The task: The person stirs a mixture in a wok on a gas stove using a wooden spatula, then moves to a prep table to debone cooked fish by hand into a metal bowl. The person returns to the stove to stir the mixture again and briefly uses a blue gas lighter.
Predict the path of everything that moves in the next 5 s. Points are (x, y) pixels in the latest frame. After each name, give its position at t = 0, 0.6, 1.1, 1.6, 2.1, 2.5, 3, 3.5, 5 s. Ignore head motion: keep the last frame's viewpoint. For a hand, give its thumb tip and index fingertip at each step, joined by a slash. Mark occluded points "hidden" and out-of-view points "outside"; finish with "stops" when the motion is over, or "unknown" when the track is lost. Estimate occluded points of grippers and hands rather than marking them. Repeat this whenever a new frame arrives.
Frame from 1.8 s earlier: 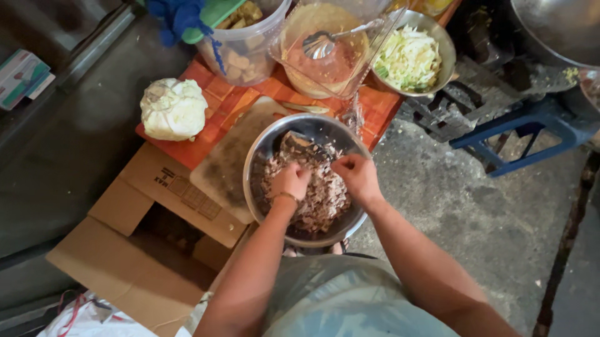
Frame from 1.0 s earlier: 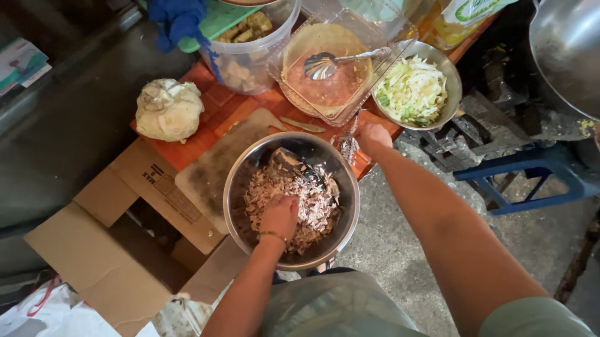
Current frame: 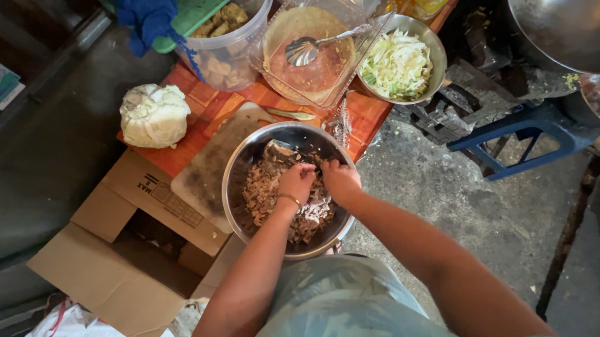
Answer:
pile of shredded cooked fish: (289, 198) (306, 193) (306, 193) (306, 193) (306, 193) (306, 193) (306, 193) (306, 193) (304, 186)
small bony piece of fish: (314, 171) (320, 165) (315, 160) (316, 152) (322, 149) (323, 145) (320, 142) (320, 151) hidden
left hand: (313, 174)/(312, 167) (320, 163)/(319, 160) (312, 166)/(315, 161) (308, 153)/(309, 146) (313, 146)/(311, 147) (317, 145)/(314, 142) (313, 139)/(311, 139) (310, 143)/(306, 151) (302, 162)/(302, 163)
right hand: (331, 175)/(332, 170) (328, 173)/(326, 168) (323, 165)/(325, 157) (326, 155)/(322, 147) (330, 147)/(328, 142) (333, 143)/(332, 139) (339, 134)/(335, 138) (334, 139)/(333, 139) (339, 144)/(341, 147)

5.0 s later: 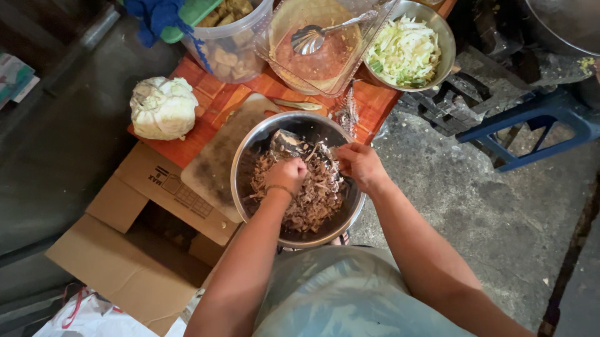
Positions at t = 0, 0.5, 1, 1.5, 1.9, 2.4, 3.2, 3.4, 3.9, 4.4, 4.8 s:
pile of shredded cooked fish: (302, 191) (298, 190) (302, 194) (294, 203) (288, 204) (289, 200) (290, 196) (291, 196) (291, 195) (283, 200) (287, 200)
left hand: (302, 169)/(302, 170) (299, 173)/(297, 170) (298, 166)/(297, 164) (300, 167)/(299, 168) (297, 191)/(300, 188) (291, 193)/(290, 182) (297, 181)/(296, 179) (298, 179)/(297, 178) (299, 179)/(299, 178) (302, 180)/(303, 178) (289, 196)/(287, 186)
right hand: (337, 148)/(339, 152) (344, 150)/(344, 153) (341, 153)/(343, 156) (340, 143)/(343, 151) (343, 129)/(342, 130) (347, 123)/(347, 122) (341, 151)/(340, 148) (344, 152)/(340, 150) (355, 160)/(346, 158) (354, 127)/(351, 126) (333, 189)/(321, 181)

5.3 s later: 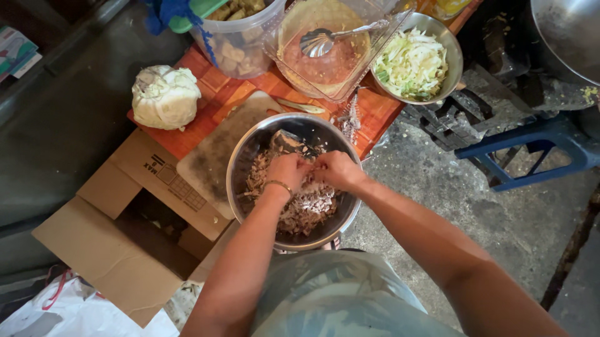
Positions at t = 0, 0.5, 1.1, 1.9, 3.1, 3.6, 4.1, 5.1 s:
pile of shredded cooked fish: (296, 192) (305, 184) (309, 185) (312, 180) (309, 172) (310, 166) (311, 166) (326, 180)
left hand: (308, 165)/(302, 166) (302, 169)/(298, 171) (311, 162)/(309, 162) (307, 166)/(306, 160) (288, 157)/(292, 155) (296, 167)/(291, 163) (312, 164)/(307, 158) (335, 163)/(331, 160)
right hand: (317, 176)/(317, 170) (323, 173)/(317, 170) (327, 167)/(328, 169) (324, 166)/(324, 161) (324, 162)/(323, 157) (329, 150)/(327, 146) (328, 159)/(330, 157) (343, 144)/(345, 142)

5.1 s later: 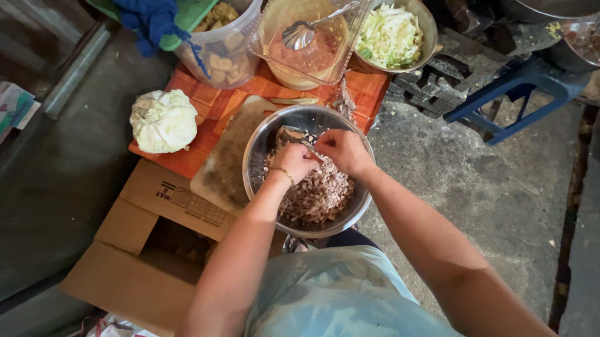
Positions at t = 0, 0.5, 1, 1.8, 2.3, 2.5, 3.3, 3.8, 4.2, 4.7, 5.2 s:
pile of shredded cooked fish: (312, 185) (310, 193) (304, 212) (311, 195) (312, 190) (314, 186) (317, 188) (314, 181) (319, 171) (309, 184) hidden
left hand: (317, 167)/(313, 164) (309, 194)/(307, 193) (306, 212)/(301, 209) (296, 194)/(277, 171) (303, 179)/(302, 176) (295, 188)/(289, 170) (305, 176)/(309, 161) (309, 173)/(310, 160) (313, 166)/(319, 157) (314, 170)/(314, 165) (418, 191)/(421, 178)
right hand: (318, 147)/(320, 144) (355, 126)/(355, 128) (346, 119)/(351, 119) (312, 171)/(305, 151) (316, 177)/(317, 172) (334, 191)/(339, 179) (328, 172)/(322, 159) (345, 169)/(335, 160) (347, 163)/(338, 149) (339, 175)/(336, 169) (459, 204)/(458, 192)

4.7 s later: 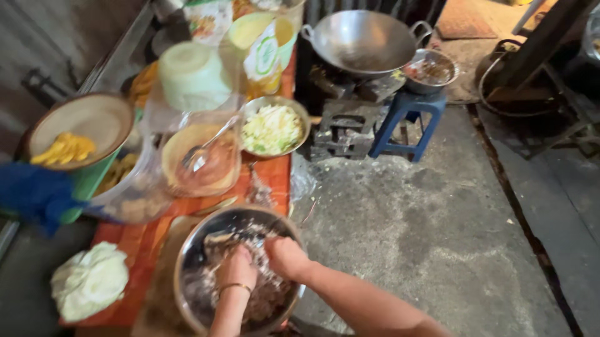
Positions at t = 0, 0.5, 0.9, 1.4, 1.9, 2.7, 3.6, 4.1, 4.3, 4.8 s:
left hand: (249, 262)/(248, 258) (343, 245)/(340, 233) (431, 252)/(432, 240) (593, 254)/(594, 247) outside outside outside outside outside outside
right hand: (273, 257)/(269, 253) (372, 244)/(369, 234) (478, 246)/(475, 240) outside outside outside outside outside outside outside

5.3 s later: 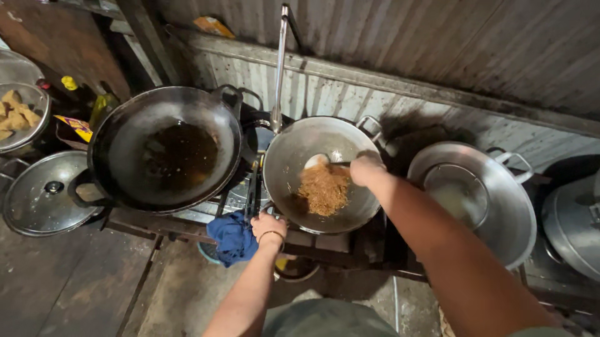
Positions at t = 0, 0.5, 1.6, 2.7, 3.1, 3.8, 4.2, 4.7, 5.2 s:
long wooden-handled spatula: (364, 169) (406, 185) (355, 159) (400, 191) (401, 196) (363, 178) (369, 189) (352, 153) (349, 150)
left hand: (284, 218)/(264, 212) (280, 215)/(258, 210) (274, 221)/(256, 218) (274, 213)/(256, 202) (278, 211)/(263, 199) (278, 212)/(264, 202) (280, 213)/(266, 202) (292, 215)/(283, 203) (290, 220)/(285, 207)
right hand: (361, 172)/(360, 168) (385, 186)/(376, 186) (352, 155)/(349, 154) (382, 198)/(367, 184) (382, 200)/(379, 199) (345, 180)/(340, 177) (355, 188)/(353, 190) (345, 151)/(345, 150) (341, 149)/(341, 149)

